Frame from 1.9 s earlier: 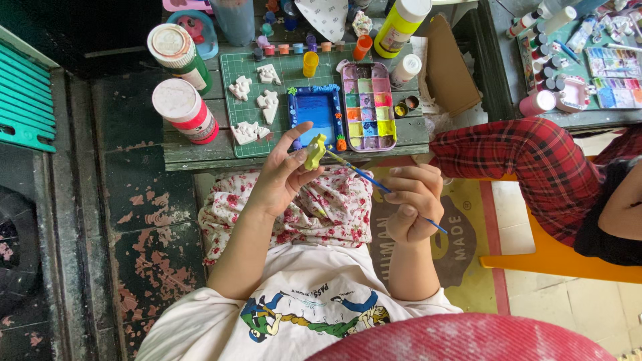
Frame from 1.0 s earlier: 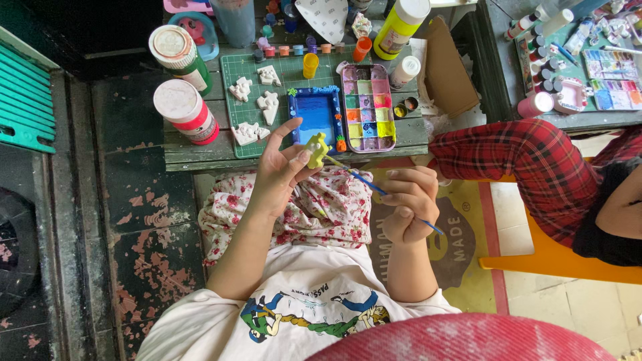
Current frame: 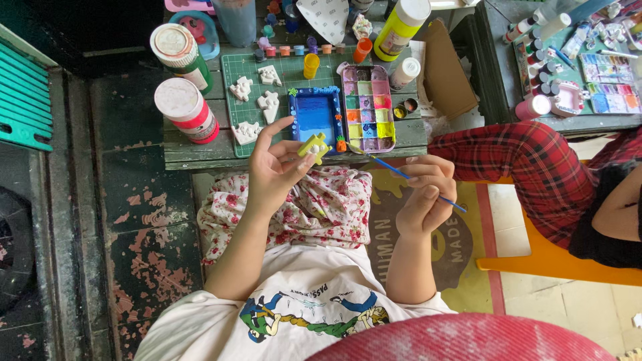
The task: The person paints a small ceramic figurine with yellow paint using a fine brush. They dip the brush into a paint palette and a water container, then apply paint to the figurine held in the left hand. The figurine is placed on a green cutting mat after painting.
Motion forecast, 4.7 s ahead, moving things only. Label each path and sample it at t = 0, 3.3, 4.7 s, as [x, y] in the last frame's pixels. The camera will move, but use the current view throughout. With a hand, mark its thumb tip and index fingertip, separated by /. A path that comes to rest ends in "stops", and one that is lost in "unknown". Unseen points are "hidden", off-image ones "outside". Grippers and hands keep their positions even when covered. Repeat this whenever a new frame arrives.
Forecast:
right hand: [432, 188]/[416, 180] outside outside

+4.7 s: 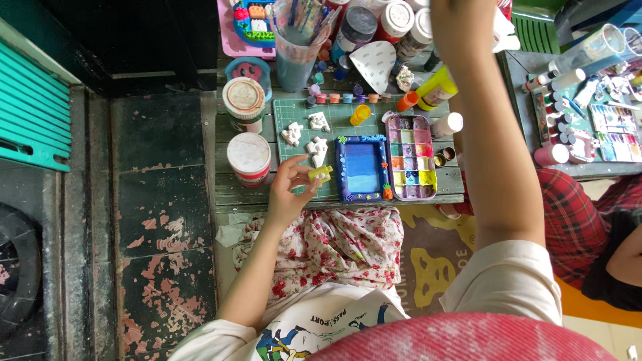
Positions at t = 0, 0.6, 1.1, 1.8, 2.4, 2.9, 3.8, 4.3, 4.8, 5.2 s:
yellow painted figurine: [320, 174] [305, 175] [303, 176] [300, 172] [294, 168] [296, 147] [304, 138] [314, 146] [313, 158] [323, 170]
fine blue paintbrush: hidden hidden hidden hidden [457, 99] [429, 134] [340, 87] [382, 93] [438, 156] [432, 197]
left hand: [318, 181]/[306, 157] [303, 182]/[289, 158] [301, 182]/[287, 159] [297, 177]/[284, 155] [292, 175]/[279, 153] [296, 154]/[282, 131] [302, 145]/[292, 119] [311, 152]/[300, 124] [308, 165]/[299, 142] [318, 173]/[312, 156]
right hand: outside [405, 57]/[412, 55] [401, 51]/[410, 49] [397, 58]/[402, 62] [496, 104]/[486, 107] [437, 157]/[438, 151] [332, 127]/[349, 111] [369, 114]/[379, 112] [451, 168]/[453, 162] [449, 204]/[447, 199]

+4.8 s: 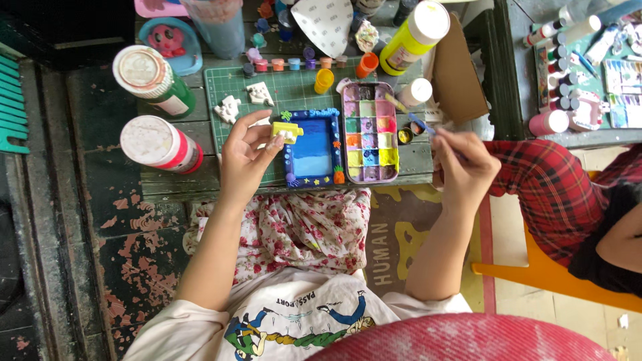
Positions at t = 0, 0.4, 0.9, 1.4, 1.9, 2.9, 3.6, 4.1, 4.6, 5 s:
yellow painted figurine: [286, 131] [298, 143] [295, 149] [300, 156] [311, 162] [325, 198] stops
fine blue paintbrush: [423, 125] [418, 170] [388, 170] [385, 162] [398, 161] [420, 219] [420, 218] [420, 220] [425, 221] [427, 222]
left hand: [281, 139]/[271, 113] [292, 147]/[286, 128] [287, 155]/[288, 141] [292, 160]/[294, 148] [300, 167]/[303, 152] [322, 203]/[325, 184] [323, 206]/[326, 186] stops
right hand: [437, 138]/[440, 132] [435, 177]/[434, 172] [402, 173]/[395, 169] [393, 163]/[388, 159] [399, 159]/[390, 156] [428, 218]/[427, 217] [424, 219]/[423, 217] [422, 221]/[421, 217] stops

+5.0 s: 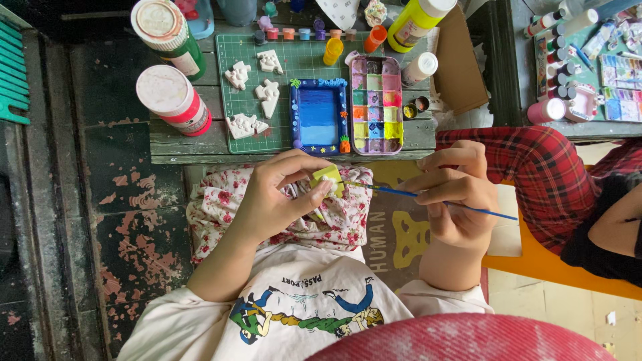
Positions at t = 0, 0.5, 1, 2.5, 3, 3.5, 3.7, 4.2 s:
yellow painted figurine: [328, 182] [327, 181] [326, 179] [317, 145] [318, 149] [345, 98] [331, 75] [323, 68]
fine blue paintbrush: [427, 199] [432, 196] [428, 198] [386, 141] [364, 136] [392, 67] [362, 39] [345, 30]
left hand: [327, 188]/[331, 168] [327, 187]/[331, 166] [326, 186]/[330, 165] [311, 152]/[304, 139] [314, 157]/[309, 147] [295, 155]/[286, 134] [280, 158]/[273, 142] [279, 164]/[276, 152]
right hand: [424, 200]/[424, 195] [423, 195]/[426, 194] [425, 199]/[426, 195] [346, 169]/[377, 169] [328, 164]/[359, 156] [355, 115]/[376, 104] [344, 90]/[347, 65] [334, 83]/[339, 59]

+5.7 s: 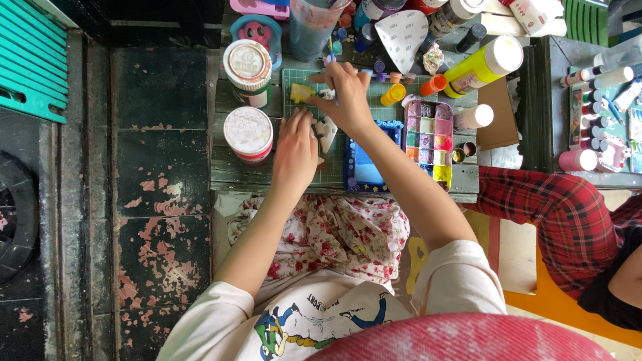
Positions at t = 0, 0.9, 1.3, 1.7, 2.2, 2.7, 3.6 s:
fine blue paintbrush: [332, 58] [387, 127] [341, 101] [384, 130] [409, 118] [348, 75] [427, 151]
white ceramic figurine: [326, 95] [326, 95] [326, 95] [326, 95] [326, 95] [329, 96] [378, 176]
left hand: [310, 132]/[307, 112] [280, 174]/[279, 159] [300, 176]/[285, 151] [302, 174]/[291, 151] [303, 168]/[293, 146] [312, 166]/[303, 143] [343, 172]/[350, 159]
right hand: [310, 103]/[320, 85] [360, 120]/[387, 121] [322, 148]/[326, 110] [375, 127]/[384, 136] [365, 130]/[388, 128] [328, 108]/[337, 89] [359, 183]/[404, 179]

